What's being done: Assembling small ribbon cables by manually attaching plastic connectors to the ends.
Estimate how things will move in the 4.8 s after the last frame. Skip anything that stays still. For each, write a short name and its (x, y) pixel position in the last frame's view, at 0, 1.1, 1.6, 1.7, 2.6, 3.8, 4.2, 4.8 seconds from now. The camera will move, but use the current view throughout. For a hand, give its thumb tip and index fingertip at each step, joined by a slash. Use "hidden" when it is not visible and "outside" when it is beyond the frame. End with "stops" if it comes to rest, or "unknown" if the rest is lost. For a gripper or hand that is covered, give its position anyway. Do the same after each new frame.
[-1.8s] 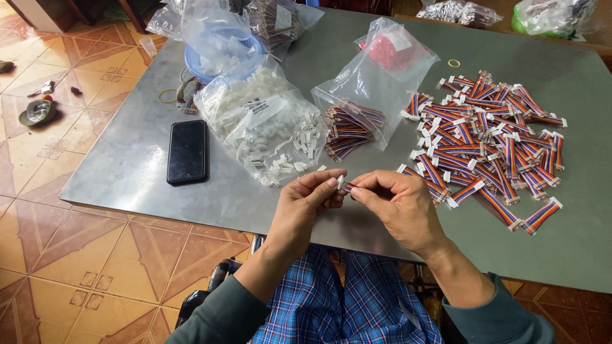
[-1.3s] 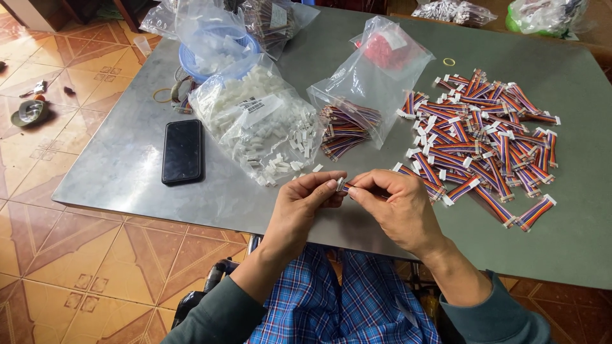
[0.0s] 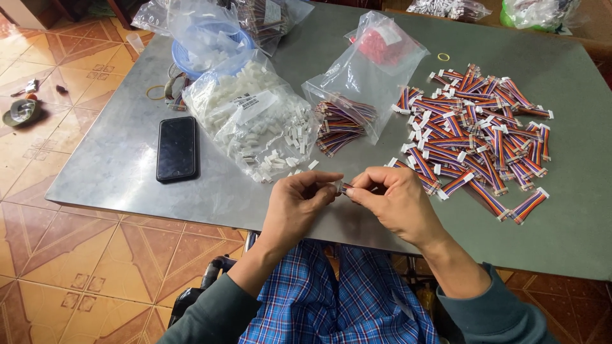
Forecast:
left hand: (335, 188)/(341, 174) (332, 190)/(340, 179) (335, 189)/(341, 177) (337, 188)/(343, 176) (333, 187)/(340, 176) (335, 179)/(337, 186) (338, 180)/(342, 187) (333, 175)/(338, 190)
right hand: (349, 195)/(351, 200) (345, 191)/(346, 196) (348, 188)/(351, 191) (349, 185)/(353, 188) (345, 186)/(347, 196) (338, 196)/(341, 194) stops

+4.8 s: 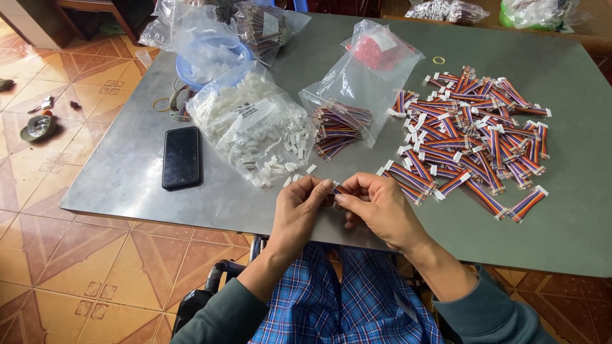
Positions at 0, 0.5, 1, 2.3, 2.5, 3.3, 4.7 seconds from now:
multicolored ribbon cable: (342, 192) (338, 190) (398, 190) hidden hidden hidden hidden
small white plastic connector: (334, 186) (332, 183) (382, 169) hidden hidden hidden hidden
multicolored ribbon cable: hidden hidden hidden (328, 167) (316, 180) (338, 181) (335, 203)
clear zip bag for ribbon cables: (358, 83) (358, 83) (358, 83) (366, 84) (345, 71) (346, 81) (346, 81)
left hand: (330, 179)/(335, 193) (329, 179)/(336, 191) (319, 143)/(328, 128) (311, 194)/(317, 176) (320, 201)/(310, 181) (336, 202)/(321, 165) (338, 195)/(337, 195)
right hand: (335, 196)/(337, 199) (335, 192)/(335, 203) (407, 182)/(409, 170) (336, 137)/(352, 108) (349, 131)/(333, 113) (329, 197)/(328, 195) (323, 208)/(335, 215)

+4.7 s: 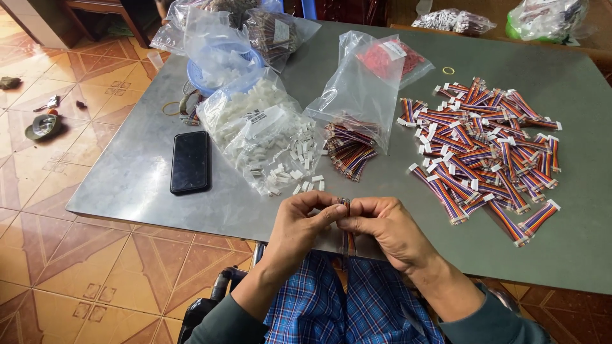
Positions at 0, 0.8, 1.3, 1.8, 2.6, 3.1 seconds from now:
multicolored ribbon cable: (345, 215) (344, 213) (342, 201) (357, 196) (355, 196) (360, 199)
left hand: (349, 207)/(347, 206) (348, 203)/(344, 209) (356, 204)/(348, 203) (322, 186)/(316, 181) (333, 188)/(337, 182) (337, 189)/(341, 184)
right hand: (333, 220)/(346, 227) (340, 221)/(345, 227) (341, 204)/(341, 215) (354, 196)/(354, 203) stops

